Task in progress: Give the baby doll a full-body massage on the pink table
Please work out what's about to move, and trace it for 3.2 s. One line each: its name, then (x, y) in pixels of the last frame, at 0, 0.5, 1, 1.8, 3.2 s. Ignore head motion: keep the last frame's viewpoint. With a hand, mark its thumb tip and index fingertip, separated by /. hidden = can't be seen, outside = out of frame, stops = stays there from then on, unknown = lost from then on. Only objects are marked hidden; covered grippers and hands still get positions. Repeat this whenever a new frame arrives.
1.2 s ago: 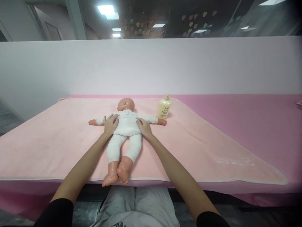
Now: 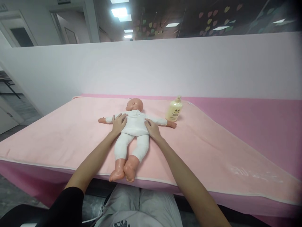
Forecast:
left hand: (126, 119)/(128, 116) (126, 119)/(129, 116) (126, 119)/(128, 116) (126, 119)/(128, 116) (125, 119)/(123, 126)

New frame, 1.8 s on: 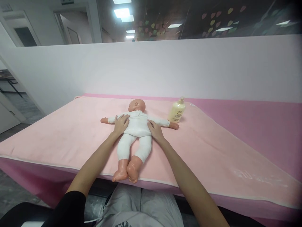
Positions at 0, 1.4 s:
left hand: (128, 120)/(130, 117) (127, 119)/(125, 126)

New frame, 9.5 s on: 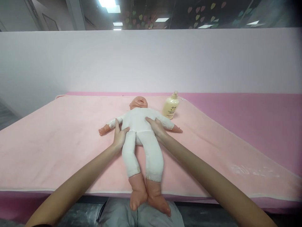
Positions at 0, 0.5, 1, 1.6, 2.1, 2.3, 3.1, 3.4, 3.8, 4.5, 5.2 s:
left hand: (130, 127)/(117, 119) (132, 110)/(128, 100) (132, 101)/(132, 97) (137, 101)/(139, 97) (136, 100)/(137, 98) stops

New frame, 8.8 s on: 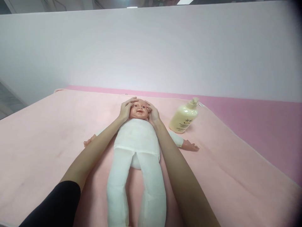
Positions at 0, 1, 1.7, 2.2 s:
left hand: (134, 103)/(138, 101) (138, 113)/(136, 100) stops
right hand: (144, 105)/(144, 101) (143, 115)/(145, 102) stops

